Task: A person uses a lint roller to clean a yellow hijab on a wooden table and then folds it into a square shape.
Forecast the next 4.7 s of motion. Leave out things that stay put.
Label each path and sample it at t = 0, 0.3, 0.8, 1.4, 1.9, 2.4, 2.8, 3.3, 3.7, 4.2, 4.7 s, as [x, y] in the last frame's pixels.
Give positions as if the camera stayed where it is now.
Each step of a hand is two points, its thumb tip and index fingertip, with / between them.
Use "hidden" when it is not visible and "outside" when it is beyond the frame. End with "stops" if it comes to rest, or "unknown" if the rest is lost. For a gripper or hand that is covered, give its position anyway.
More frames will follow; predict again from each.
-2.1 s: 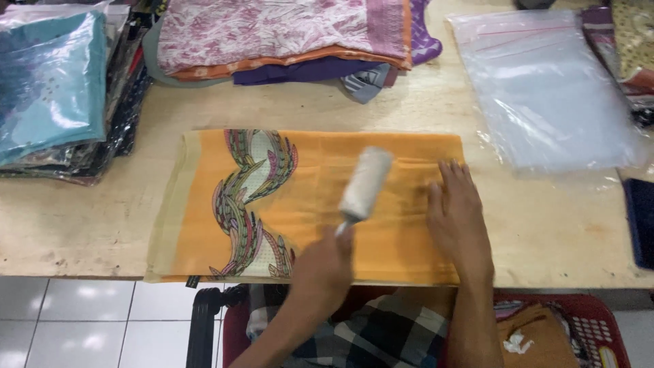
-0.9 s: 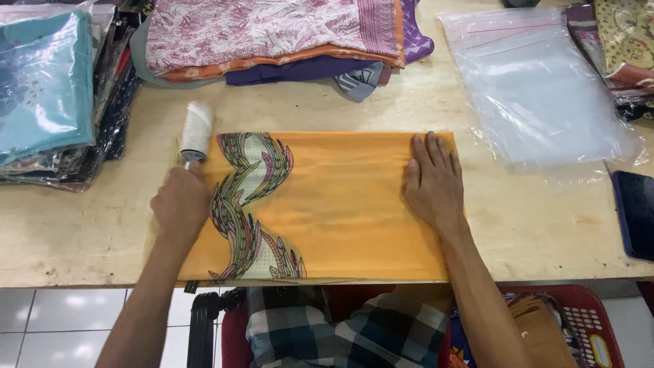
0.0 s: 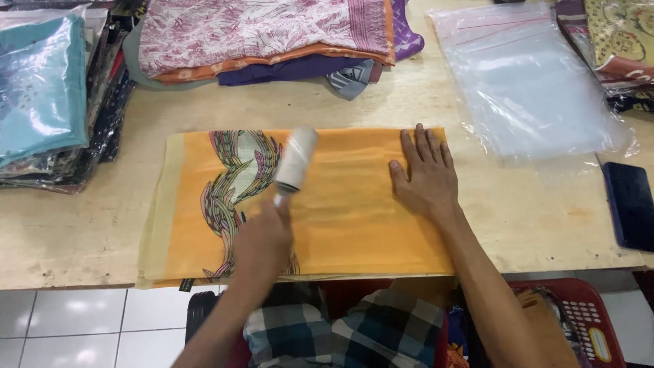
white lint roller: [293, 169] [274, 174] [187, 167] [164, 180] [157, 179] [285, 234] [249, 232] [157, 243] [147, 249] [323, 255] [217, 252]
left hand: [285, 198]/[280, 223] [268, 201]/[259, 226] [184, 197]/[175, 221] [161, 213]/[150, 236] [159, 223]/[159, 244] [278, 273]/[269, 294] [245, 267]/[242, 296] [156, 281]/[156, 309] [151, 291]/[169, 314] [311, 293]/[325, 322] [204, 292]/[230, 323]
right hand: [391, 162]/[401, 135] [390, 162]/[401, 135] [408, 156]/[414, 125] [397, 165]/[405, 135] stops

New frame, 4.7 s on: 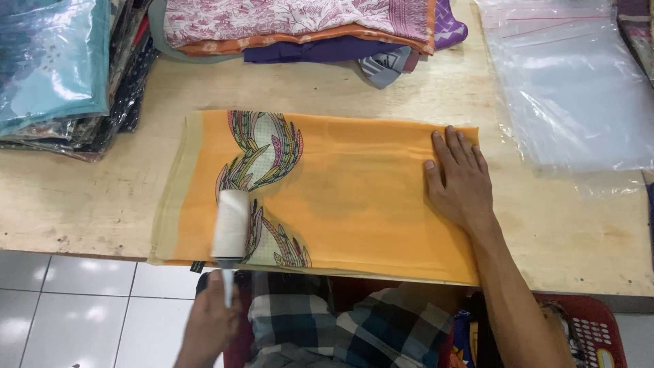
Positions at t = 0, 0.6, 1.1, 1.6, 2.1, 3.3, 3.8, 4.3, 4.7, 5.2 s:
white lint roller: [231, 233] [145, 240] [348, 187] [394, 156] [314, 133] [320, 172] [299, 162] [215, 152] [189, 155] [286, 172]
left hand: [216, 272]/[239, 305] [134, 278]/[167, 307] [324, 238]/[334, 250] [383, 184]/[366, 200] [310, 165]/[298, 185] [312, 210]/[299, 223] [291, 195]/[282, 218] [209, 186]/[199, 208] [186, 192]/[173, 210] [274, 222]/[272, 234]
right hand: [431, 161]/[436, 133] [430, 162]/[436, 133] [457, 141]/[475, 109] [427, 147]/[440, 120] [427, 148]/[439, 120] [428, 145]/[439, 120] [428, 146]/[439, 120] [428, 145]/[440, 121] [432, 146]/[444, 118] [431, 145]/[443, 116]

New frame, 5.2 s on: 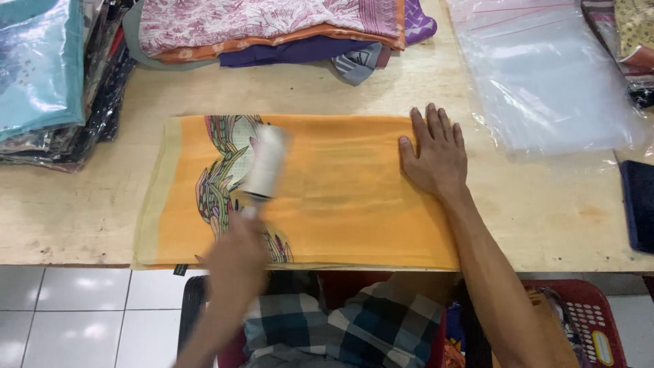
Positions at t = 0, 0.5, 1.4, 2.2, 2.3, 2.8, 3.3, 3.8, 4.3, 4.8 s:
white lint roller: [263, 172] [304, 188] [106, 202] [260, 225] [244, 223] [154, 233] [111, 225] [377, 172] [530, 161] [536, 166]
left hand: [253, 221]/[252, 234] [298, 224]/[288, 243] [112, 240]/[112, 265] [253, 262]/[256, 291] [240, 261]/[242, 288] [155, 269]/[161, 299] [118, 277]/[149, 287] [371, 228]/[371, 221] [331, 158]/[320, 124] [303, 141]/[291, 111]
right hand: [403, 137]/[415, 109] [404, 137]/[415, 110] [404, 137]/[414, 109] [403, 136]/[413, 109] [403, 136]/[414, 108] [403, 136]/[414, 108] [415, 132]/[438, 97] [365, 214]/[338, 212] [517, 194]/[523, 200] [524, 201]/[554, 198]

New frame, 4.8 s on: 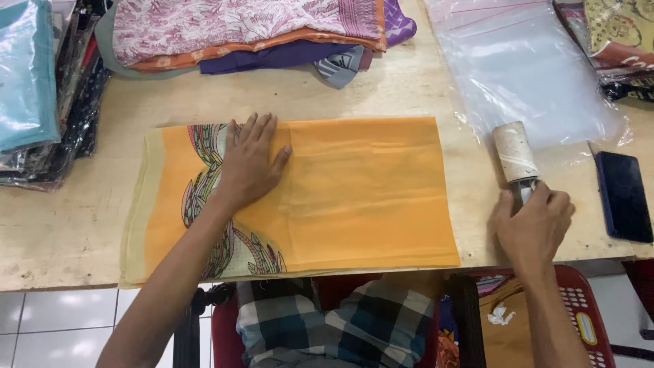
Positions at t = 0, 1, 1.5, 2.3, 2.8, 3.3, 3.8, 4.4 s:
yellow patterned hijab: [293, 196] [303, 197] [305, 185] [307, 167] [289, 205] [287, 207] [286, 208] [317, 18]
left hand: [292, 147]/[277, 117] [427, 115]/[413, 117] unknown
right hand: [508, 195]/[536, 191] [440, 233]/[456, 254] unknown

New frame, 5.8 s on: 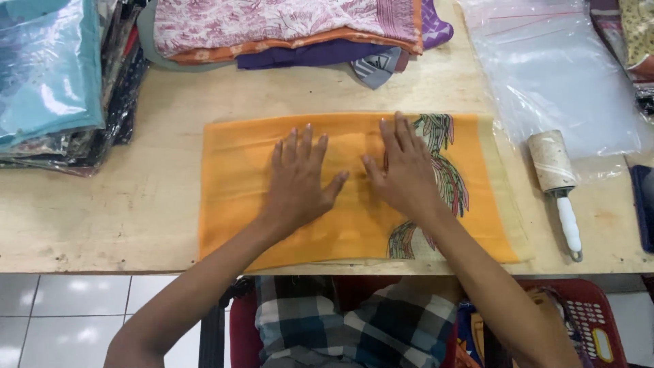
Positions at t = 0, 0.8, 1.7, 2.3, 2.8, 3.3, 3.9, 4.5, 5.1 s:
white lint roller: [556, 178] [556, 178] [556, 178] [553, 171] [426, 196] [331, 250] [467, 233] [531, 239] [337, 252]
left hand: [345, 177]/[324, 138] [350, 267]/[355, 193] [274, 230]/[252, 185] [280, 253]/[257, 189] [281, 254]/[261, 191] [285, 258]/[262, 189] [284, 261]/[276, 197] [263, 238]/[239, 187] [308, 250]/[295, 186]
right hand: [362, 157]/[381, 123] [402, 205]/[420, 171] [439, 228]/[457, 193] [552, 208]/[571, 209] [427, 246]/[429, 239] [334, 292]/[344, 303] [463, 271]/[466, 290] [513, 273]/[521, 297] [338, 294]/[353, 305]

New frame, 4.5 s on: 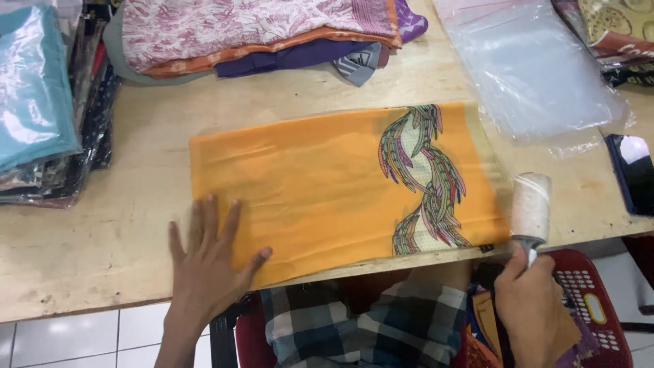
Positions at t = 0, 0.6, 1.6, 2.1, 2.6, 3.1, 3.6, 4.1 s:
white lint roller: [530, 216] [342, 253] [515, 203] [357, 264] [465, 227] [534, 216] [295, 157] [351, 141]
left hand: [268, 248]/[237, 199] [317, 255]/[296, 191] [314, 256]/[296, 196] [315, 260]/[308, 201] [316, 262]/[307, 199] [314, 260]/[304, 200] [260, 163]/[236, 138] [267, 166]/[235, 135]
right hand: [519, 250]/[528, 273] [349, 296]/[366, 305] [509, 240]/[518, 260] [368, 306]/[376, 313] [470, 271]/[480, 286] [531, 250]/[538, 274] [303, 192]/[317, 190] [352, 174]/[368, 186]

